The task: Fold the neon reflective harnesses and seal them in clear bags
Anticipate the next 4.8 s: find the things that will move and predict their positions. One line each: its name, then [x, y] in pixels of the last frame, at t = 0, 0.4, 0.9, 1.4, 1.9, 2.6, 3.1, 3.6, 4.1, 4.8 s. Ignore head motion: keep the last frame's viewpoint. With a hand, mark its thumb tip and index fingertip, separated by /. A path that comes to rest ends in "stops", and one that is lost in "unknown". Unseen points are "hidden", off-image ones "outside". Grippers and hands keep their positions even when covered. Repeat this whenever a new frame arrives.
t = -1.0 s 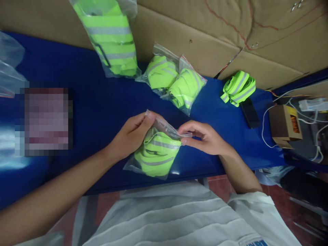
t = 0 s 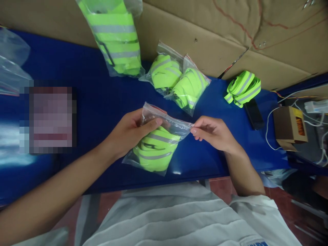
clear zip bag with folded neon harness: [157, 142] [157, 140] [161, 143] [164, 146] [169, 151] [167, 154] [164, 157] [166, 158] [164, 158] [162, 161]
left hand: [166, 118]/[165, 116] [164, 121]/[163, 114] [162, 119]/[166, 118] [170, 122]/[171, 122] [177, 128]/[175, 128] [173, 126]/[177, 130] [175, 131]/[175, 131] [173, 130]/[179, 133] [168, 127]/[173, 134] [159, 122]/[162, 136]
right hand: [190, 131]/[193, 133] [188, 131]/[190, 129] [187, 127]/[191, 127] [184, 128]/[187, 129] [181, 132]/[184, 133] [180, 132]/[180, 132] [179, 133]/[179, 134] [180, 133]/[181, 135] [180, 134]/[182, 137] [178, 132]/[180, 135]

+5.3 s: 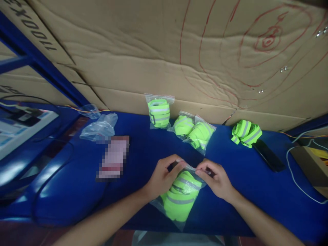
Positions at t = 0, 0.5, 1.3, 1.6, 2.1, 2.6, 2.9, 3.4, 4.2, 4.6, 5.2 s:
clear zip bag with folded neon harness: [180, 194] [179, 177] [165, 129] [167, 133] [165, 139] stops
neon reflective harness with black buckle: [247, 133] [247, 133] [247, 133] [247, 133] [247, 133] [247, 133] [247, 133] [246, 132] [244, 131] [265, 124] [188, 92]
left hand: [187, 161]/[185, 169] [181, 153]/[174, 138] [165, 128]/[149, 111] [175, 152]/[178, 138] [179, 165]/[183, 160] [179, 163]/[182, 162] [180, 166]/[183, 165] [182, 168]/[185, 169] [189, 157]/[193, 150] [249, 140]/[246, 102] [158, 53]/[159, 40]
right hand: [195, 170]/[196, 174] [205, 160]/[204, 163] [205, 167]/[200, 163] [217, 149]/[213, 148] [216, 146]/[212, 147] [214, 149]/[210, 147] [231, 140]/[228, 138] [233, 131]/[244, 119] [268, 114]/[264, 109] outside [221, 152]/[201, 116]

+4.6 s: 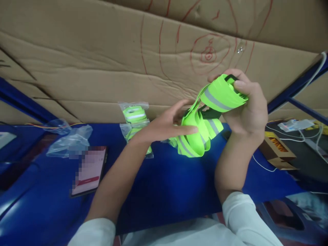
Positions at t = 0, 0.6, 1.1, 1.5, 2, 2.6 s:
neon reflective harness with black buckle: [206, 116] [141, 99] [153, 112] [162, 117] [155, 117] [158, 118]
left hand: [198, 129]/[197, 102] [112, 71]/[111, 61] unknown
right hand: [232, 82]/[226, 76] [182, 143]/[166, 117] [168, 108]/[167, 93] [166, 117]/[158, 85] [166, 112]/[161, 95] [164, 108]/[158, 90]

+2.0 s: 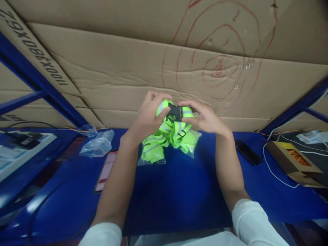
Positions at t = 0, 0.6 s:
left hand: [170, 109]/[171, 101] [176, 117]/[176, 110]

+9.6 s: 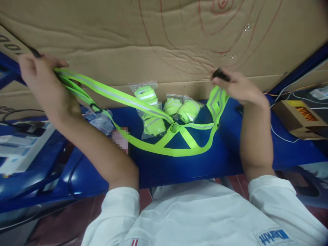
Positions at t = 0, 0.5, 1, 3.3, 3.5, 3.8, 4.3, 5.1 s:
neon reflective harness with black buckle: [172, 128] hidden hidden [210, 114] [215, 111] [196, 103] [194, 94] [194, 116]

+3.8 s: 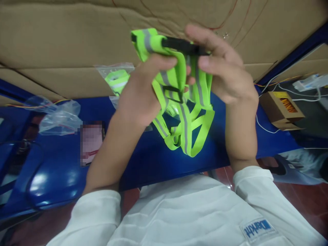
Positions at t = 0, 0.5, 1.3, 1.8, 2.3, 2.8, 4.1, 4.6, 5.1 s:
neon reflective harness with black buckle: [179, 92] [174, 80] [176, 110] [170, 117] [170, 118] [182, 120] [178, 115] [184, 116] [181, 122]
left hand: [185, 61]/[189, 65] [171, 31]/[170, 42] [187, 68]/[183, 62] [187, 77]/[180, 57] [193, 84]/[189, 65] [210, 106]/[205, 84] [199, 100]/[204, 100] [186, 108]/[188, 73] [205, 107]/[205, 86]
right hand: [198, 48]/[192, 25] [221, 58]/[180, 73] [192, 45]/[185, 45] [181, 69]/[187, 0] [189, 73]/[177, 44] [214, 24]/[206, 31] [196, 52]/[192, 63] [211, 55]/[191, 43] [189, 67]/[178, 38]

